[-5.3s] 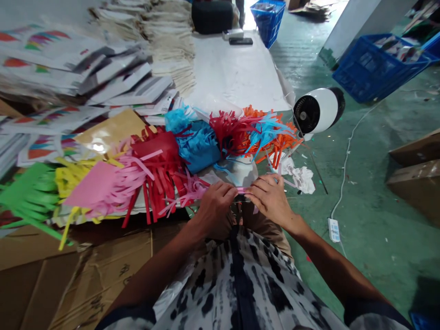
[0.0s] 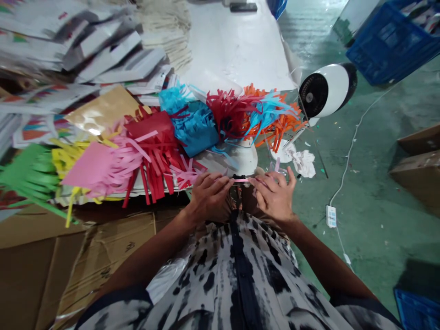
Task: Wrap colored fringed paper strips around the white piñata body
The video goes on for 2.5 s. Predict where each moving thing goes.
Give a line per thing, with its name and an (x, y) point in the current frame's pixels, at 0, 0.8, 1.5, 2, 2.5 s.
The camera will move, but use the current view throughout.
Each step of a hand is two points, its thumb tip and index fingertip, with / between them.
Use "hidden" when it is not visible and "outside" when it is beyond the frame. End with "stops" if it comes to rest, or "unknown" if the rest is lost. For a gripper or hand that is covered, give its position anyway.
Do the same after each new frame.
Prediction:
pink fringed tissue paper: (241, 181) (236, 221) (250, 212) (245, 206) (222, 186)
left hand: (228, 190)/(238, 182) (250, 208)/(252, 210) (250, 195)/(246, 196) (255, 190)/(250, 191) (227, 158)/(224, 158)
right hand: (258, 188)/(250, 179) (262, 204)/(248, 204) (255, 194)/(249, 182) (256, 187)/(253, 183) (212, 95)/(211, 99)

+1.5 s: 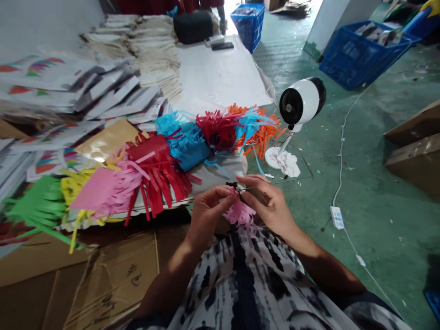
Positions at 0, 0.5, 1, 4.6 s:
pink fringed tissue paper: (239, 212) (234, 208) (216, 194) hidden
left hand: (237, 196)/(234, 198) (241, 192)/(238, 194) (215, 167)/(214, 168) (235, 195)/(234, 192)
right hand: (240, 195)/(235, 185) (242, 189)/(239, 186) (198, 117)/(198, 120) (237, 195)/(235, 198)

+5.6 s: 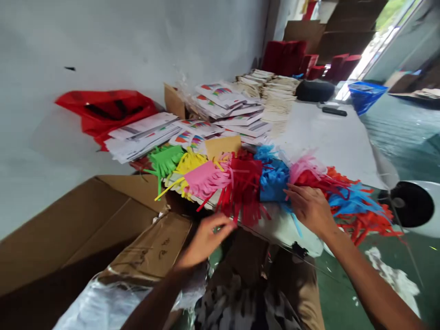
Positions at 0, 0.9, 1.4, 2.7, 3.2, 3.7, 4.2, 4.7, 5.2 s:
pink fringed tissue paper: hidden (207, 178) (204, 176) (204, 164) (200, 141) (261, 178) (310, 216) (336, 229) (343, 238)
left hand: (233, 225)/(234, 230) (198, 165)/(198, 173) (200, 161)/(197, 165) (198, 140)/(194, 141) (186, 107)/(182, 113) (269, 159)/(262, 168) (325, 193)/(310, 193) (313, 217)/(326, 217) (306, 213)/(323, 219)
right hand: (293, 201)/(284, 192) (273, 219)/(262, 216) (275, 227)/(260, 223) (254, 236)/(244, 234) (261, 244)/(251, 241) (274, 241)/(289, 221) (314, 230)/(314, 227) (385, 254)/(378, 257) (387, 251)/(373, 231)

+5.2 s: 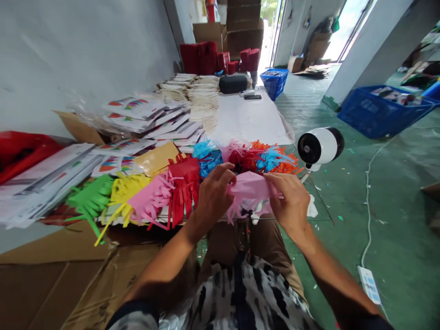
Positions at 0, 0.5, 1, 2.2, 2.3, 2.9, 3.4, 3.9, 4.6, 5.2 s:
pink fringed tissue paper: (250, 190) (253, 166) (237, 198) (241, 206) (241, 206) (242, 207) (249, 206) (244, 207) (247, 206) (243, 209)
left hand: (226, 185)/(235, 183) (243, 164)/(240, 145) (201, 197)/(217, 178) (231, 211)/(230, 210) (229, 208)/(229, 212) (229, 204)/(225, 210) (239, 210)/(245, 208) (223, 214)/(235, 217) (247, 225)/(252, 215) (233, 209)/(230, 212)
right hand: (274, 185)/(263, 176) (277, 168)/(267, 157) (260, 206)/(250, 199) (255, 205)/(262, 215) (254, 205)/(260, 213) (253, 206)/(258, 211) (259, 203)/(263, 201) (263, 225)/(254, 210) (257, 220)/(249, 212) (256, 213)/(257, 217)

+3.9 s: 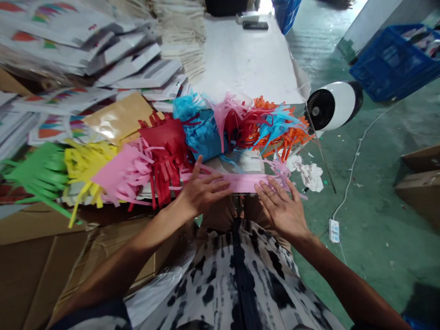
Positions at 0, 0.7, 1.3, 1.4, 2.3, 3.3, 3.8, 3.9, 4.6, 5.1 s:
left hand: (219, 191)/(233, 195) (246, 202)/(251, 191) (230, 186)/(226, 188) (229, 184)/(224, 186) (207, 189)/(216, 192) (237, 191)/(238, 190) (227, 186)/(222, 187) (228, 186)/(223, 187) (235, 185)/(235, 181) (222, 187)/(230, 185)
right hand: (263, 201)/(254, 186) (257, 197)/(248, 188) (258, 190)/(257, 193) (257, 188)/(259, 191) (265, 201)/(253, 192) (252, 193)/(252, 189) (259, 189)/(260, 190) (259, 188)/(260, 190) (256, 193)/(249, 186) (261, 199)/(253, 191)

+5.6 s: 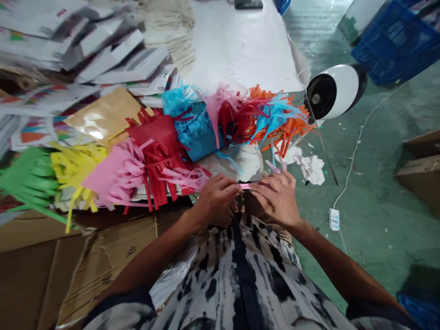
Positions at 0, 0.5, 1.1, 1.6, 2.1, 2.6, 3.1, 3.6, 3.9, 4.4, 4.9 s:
pink fringed tissue paper: (245, 186) (244, 188) (243, 189) (243, 189) (245, 187) (244, 192) (244, 190) (243, 192) (249, 202) (244, 223) (240, 216)
left hand: (240, 192)/(241, 192) (238, 191)/(237, 190) (236, 193)/(237, 193) (236, 189)/(227, 188) (231, 188)/(242, 186) (240, 199)/(244, 194) (236, 193)/(243, 190) (239, 200)/(243, 196) (250, 201)/(254, 203) (265, 209)/(257, 206) (256, 194)/(249, 196)
right hand: (254, 192)/(250, 187) (256, 190)/(252, 189) (256, 192)/(250, 190) (255, 187)/(256, 190) (254, 187)/(256, 186) (251, 197)/(244, 195) (251, 192)/(246, 192) (248, 197)/(244, 195) (264, 200)/(254, 202) (263, 197)/(257, 200) (251, 187)/(250, 192)

